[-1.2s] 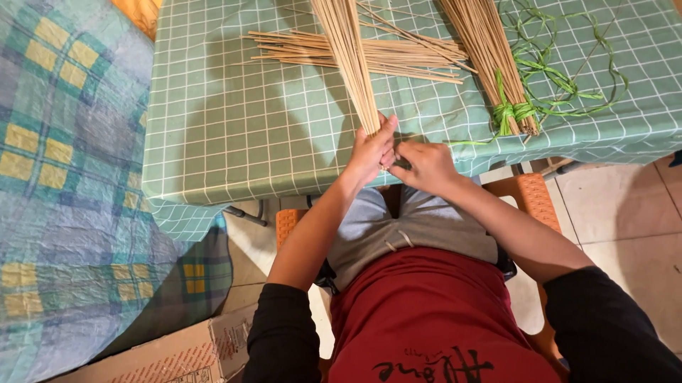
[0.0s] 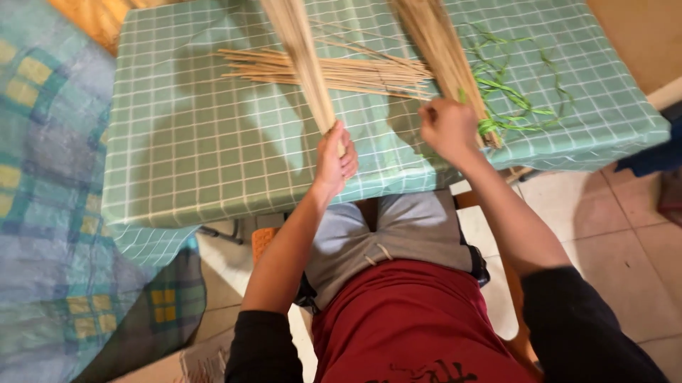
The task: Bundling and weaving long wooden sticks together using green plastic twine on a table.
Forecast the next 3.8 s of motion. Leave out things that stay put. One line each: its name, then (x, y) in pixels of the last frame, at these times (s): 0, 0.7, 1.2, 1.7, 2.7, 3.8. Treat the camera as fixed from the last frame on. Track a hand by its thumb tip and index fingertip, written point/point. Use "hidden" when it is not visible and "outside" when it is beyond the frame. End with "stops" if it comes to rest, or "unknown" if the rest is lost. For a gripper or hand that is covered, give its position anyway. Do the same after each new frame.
untied bundle of long wooden sticks: (300, 51) (320, 61) (292, 66) (280, 70) (230, 45) (221, 118)
left hand: (336, 122)/(346, 142) (359, 135)/(355, 151) (343, 124)/(356, 145) (356, 132)/(356, 168) (367, 140)/(375, 151) (368, 147)/(370, 157)
right hand: (424, 113)/(427, 113) (361, 186)/(363, 185) (354, 204)/(364, 189) (353, 201)/(371, 180) (364, 177)/(367, 164) (376, 175)/(383, 171)

